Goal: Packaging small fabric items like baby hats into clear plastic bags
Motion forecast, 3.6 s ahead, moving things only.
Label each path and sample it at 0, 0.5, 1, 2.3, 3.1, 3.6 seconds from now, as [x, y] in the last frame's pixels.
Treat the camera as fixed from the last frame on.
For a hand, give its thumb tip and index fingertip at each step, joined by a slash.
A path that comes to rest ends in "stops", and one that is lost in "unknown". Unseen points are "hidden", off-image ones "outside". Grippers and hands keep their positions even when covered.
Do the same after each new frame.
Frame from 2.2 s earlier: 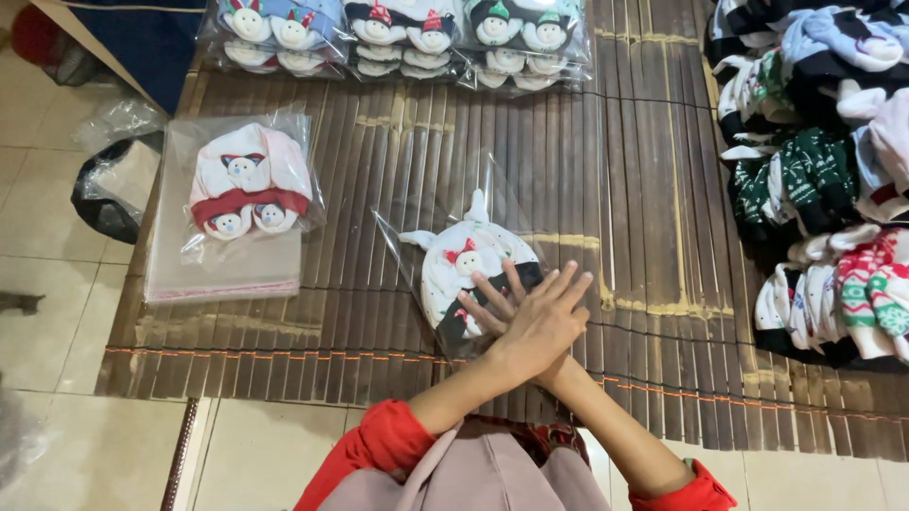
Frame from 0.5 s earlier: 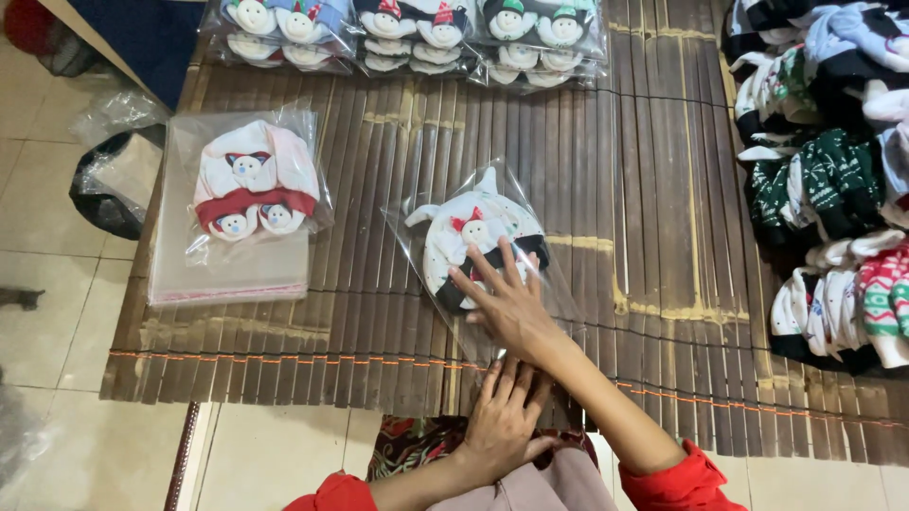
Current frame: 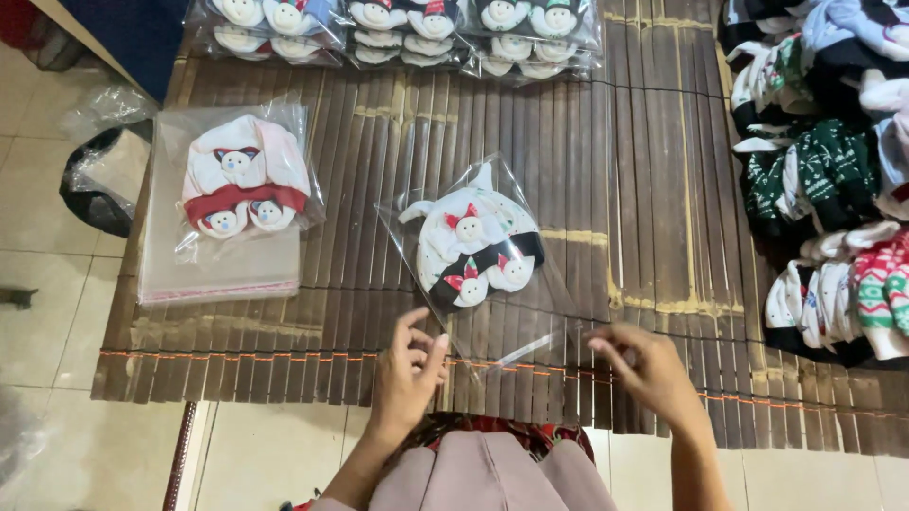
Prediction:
bagged white hat set with black brim: [476, 246] [473, 248] [472, 253] [475, 257] [450, 168] outside
left hand: [444, 345]/[423, 311] [442, 317]/[400, 282] [435, 323]/[385, 278] [403, 319]/[342, 283] [395, 217]/[378, 204] [348, 16]/outside
right hand: [597, 345]/[592, 342] [545, 267]/[555, 245] [549, 287]/[556, 249] [557, 298]/[567, 267] [520, 200]/[531, 178] [461, 13]/outside

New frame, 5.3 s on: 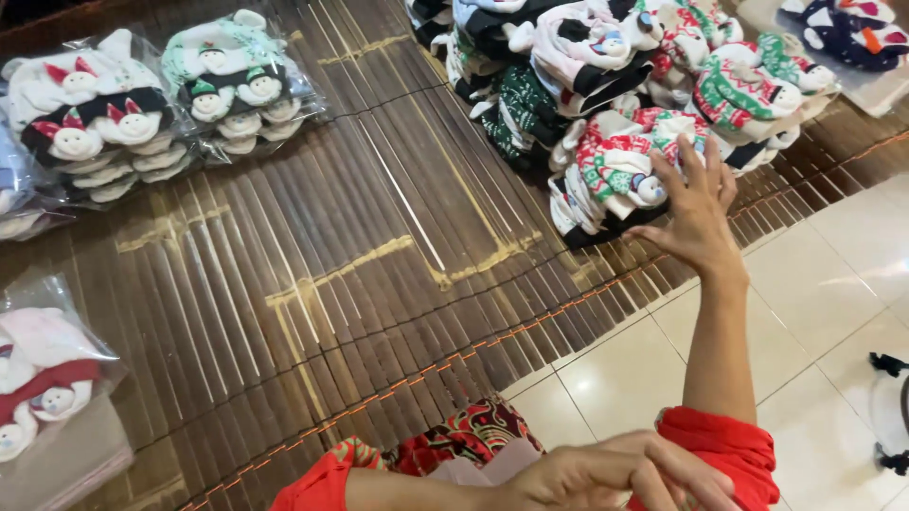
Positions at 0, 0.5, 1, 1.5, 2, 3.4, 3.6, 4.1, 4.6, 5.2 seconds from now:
red and green patterned baby hat: [632, 153] [626, 151] [632, 167] [413, 246] [346, 269] [333, 275] [333, 272] [339, 256] stops
red and green patterned bootie: [625, 177] [548, 219] [478, 257] [415, 292] [335, 317] [368, 261] [396, 247] [329, 299] [334, 311] [341, 325]
red and green patterned bootie: hidden hidden hidden [446, 235] [370, 260] [422, 234] stops
left hand: [621, 493]/outside [599, 233]/[617, 228] [596, 152]/[632, 161] [384, 240]/[409, 235] [310, 306]/[281, 267] [335, 322]/[341, 324] [320, 322]/[328, 335] [311, 328]/[326, 315] [317, 319]/[332, 297] [316, 326]/[333, 312]
right hand: [623, 241]/[649, 154] [646, 172]/[646, 156] [691, 162]/[670, 189] [450, 296]/[407, 269] [387, 321]/[352, 278] [386, 265]/[381, 255] [405, 269]/[421, 245] [339, 331]/[320, 320] [333, 333]/[332, 331] [346, 329]/[345, 314]

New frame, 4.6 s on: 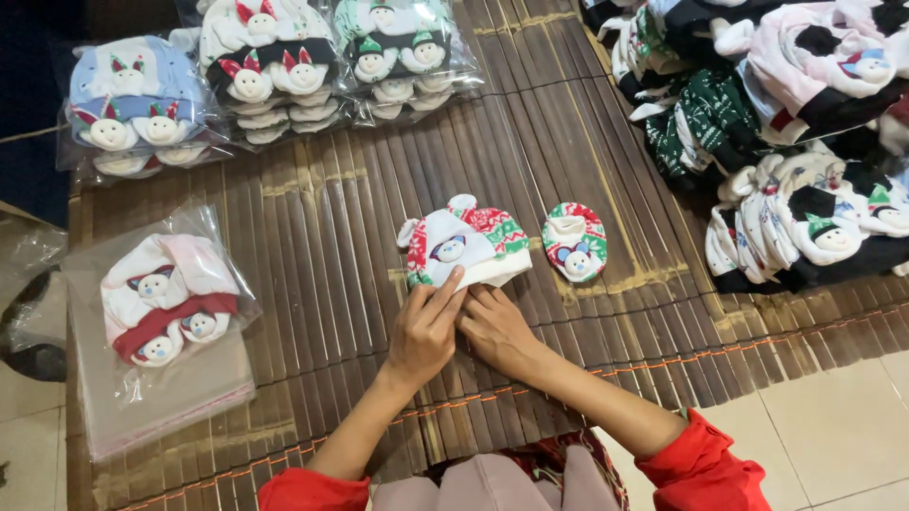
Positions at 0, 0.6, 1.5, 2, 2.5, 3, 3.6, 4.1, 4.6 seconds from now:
red and green patterned bootie: [575, 241] [575, 241] [575, 241] [575, 241] [562, 243] [597, 238] [514, 245] [497, 270] [502, 274]
left hand: [449, 301]/[468, 283] [444, 307]/[464, 297] [471, 313]/[464, 299] [473, 316]/[463, 297] [486, 286]/[489, 276] [484, 272]/[503, 271] [476, 263]/[498, 252] [481, 253]/[508, 235] [480, 273]/[504, 251]
right hand: [459, 318]/[457, 315] [472, 317]/[474, 302] [525, 257]/[522, 263] [526, 269]/[523, 258] [570, 280]/[557, 246] [630, 241]/[628, 225] [510, 269]/[512, 259] [501, 282]/[484, 269] [492, 284]/[490, 276]

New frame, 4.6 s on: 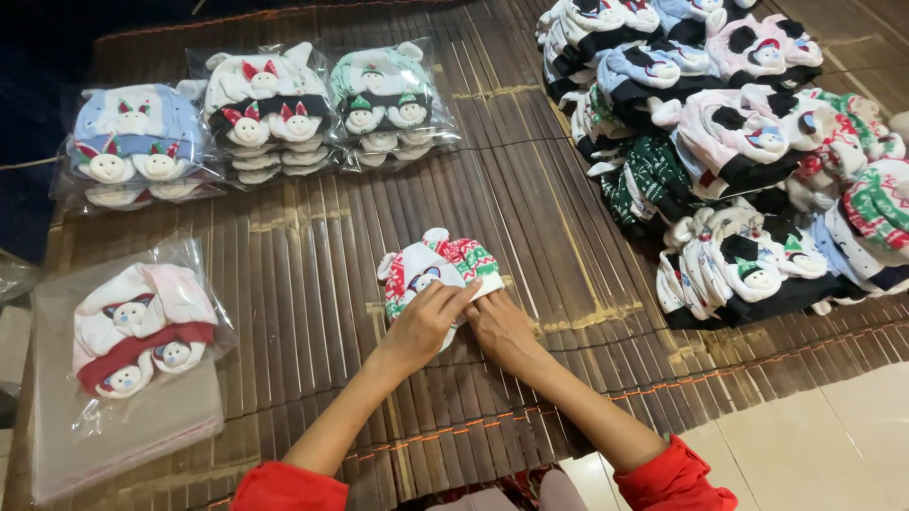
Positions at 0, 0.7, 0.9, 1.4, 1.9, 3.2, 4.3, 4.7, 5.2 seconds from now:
red and green patterned bootie: [445, 336] [436, 350] [433, 351] [427, 353] [427, 353] hidden hidden hidden hidden
red and green patterned bootie: [481, 306] [487, 312] [489, 314] hidden hidden [467, 317] stops
left hand: [460, 304]/[483, 283] [422, 352]/[426, 336] [429, 355]/[426, 349] [420, 342]/[419, 338] [413, 349]/[417, 343] [450, 310]/[453, 312] [457, 323]/[455, 318] [464, 320]/[463, 317] [457, 313]/[454, 292]
right hand: [471, 317]/[469, 310] [453, 349]/[453, 338] [447, 342]/[452, 333] [443, 349]/[436, 341] [439, 337]/[439, 339] [489, 302]/[483, 306] [484, 312]/[482, 316] [486, 312]/[483, 314] [482, 304]/[475, 301]

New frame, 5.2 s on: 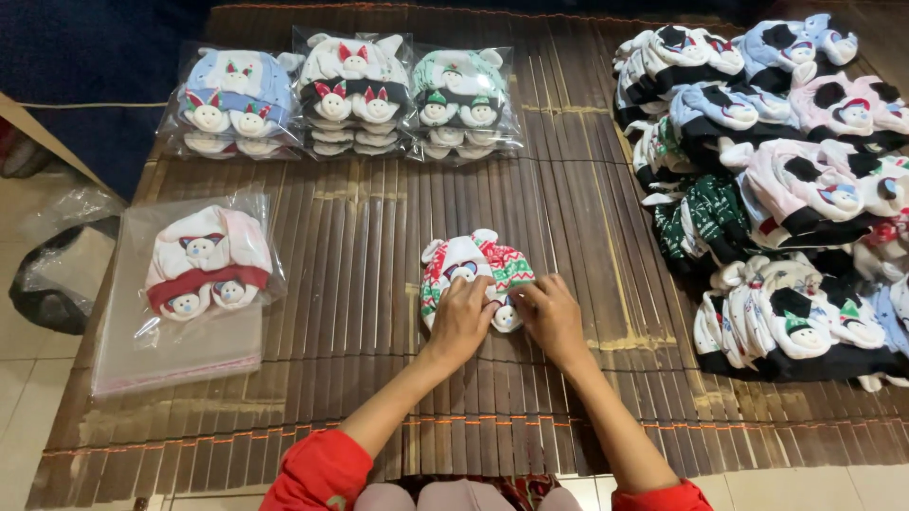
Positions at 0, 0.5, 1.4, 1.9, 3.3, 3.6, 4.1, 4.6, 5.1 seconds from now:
clear plastic bag: hidden hidden hidden hidden [172, 361] [187, 353] [320, 380] [360, 354] [363, 318]
bagged pink hat set with red brim: [209, 263] [209, 263] [209, 263] [209, 263] [207, 274] [202, 278] [197, 288] [206, 283] [206, 283]
left hand: [494, 306]/[495, 285] [439, 341]/[437, 310] [437, 352]/[450, 322] [373, 344]/[375, 328] [181, 301]/[152, 296] [178, 305]/[145, 299] [169, 318]/[130, 309] [382, 352]/[369, 316] [406, 357]/[397, 308]
right hand: [520, 302]/[514, 297] [463, 354]/[456, 331] [471, 330]/[465, 321] outside [247, 347]/[254, 355] [283, 323]/[277, 339] [427, 352]/[406, 351] [501, 337]/[478, 315] [522, 290]/[537, 268]

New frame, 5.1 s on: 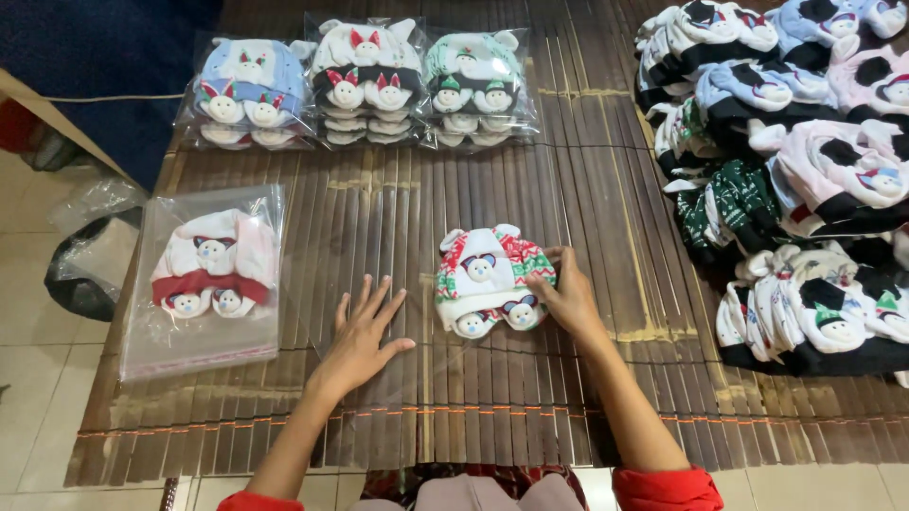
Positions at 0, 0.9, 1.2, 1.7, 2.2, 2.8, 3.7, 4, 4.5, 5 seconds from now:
red and green patterned baby hat: [493, 270] [565, 278] [563, 280] [560, 288] [584, 296] [581, 322] [517, 353] [482, 390] [500, 363] [492, 341]
red and green patterned bootie: [473, 322] [559, 336] [567, 340] hidden hidden hidden hidden hidden hidden hidden
red and green patterned bootie: [523, 312] [597, 326] hidden hidden hidden hidden hidden hidden hidden hidden
clear plastic bag: [366, 305] [390, 304] [390, 304] [390, 304] [419, 283] [423, 278] [432, 286] [429, 293] [387, 301] [432, 304]
left hand: [412, 343]/[403, 294] [547, 309]/[523, 289] [564, 316]/[532, 285] [472, 358]/[475, 345] [429, 350]/[419, 337] [433, 340]/[430, 335] [427, 347]/[431, 345] [434, 360]/[436, 323] [445, 369]/[461, 325] [462, 388]/[493, 328]
right hand: [529, 277]/[546, 254] [580, 292]/[614, 260] [581, 303]/[605, 267] [566, 322]/[587, 283] [582, 326]/[606, 292] [593, 352]/[610, 310] [536, 386]/[539, 332] [503, 412]/[495, 366] [508, 391]/[520, 342] [499, 377]/[517, 319]

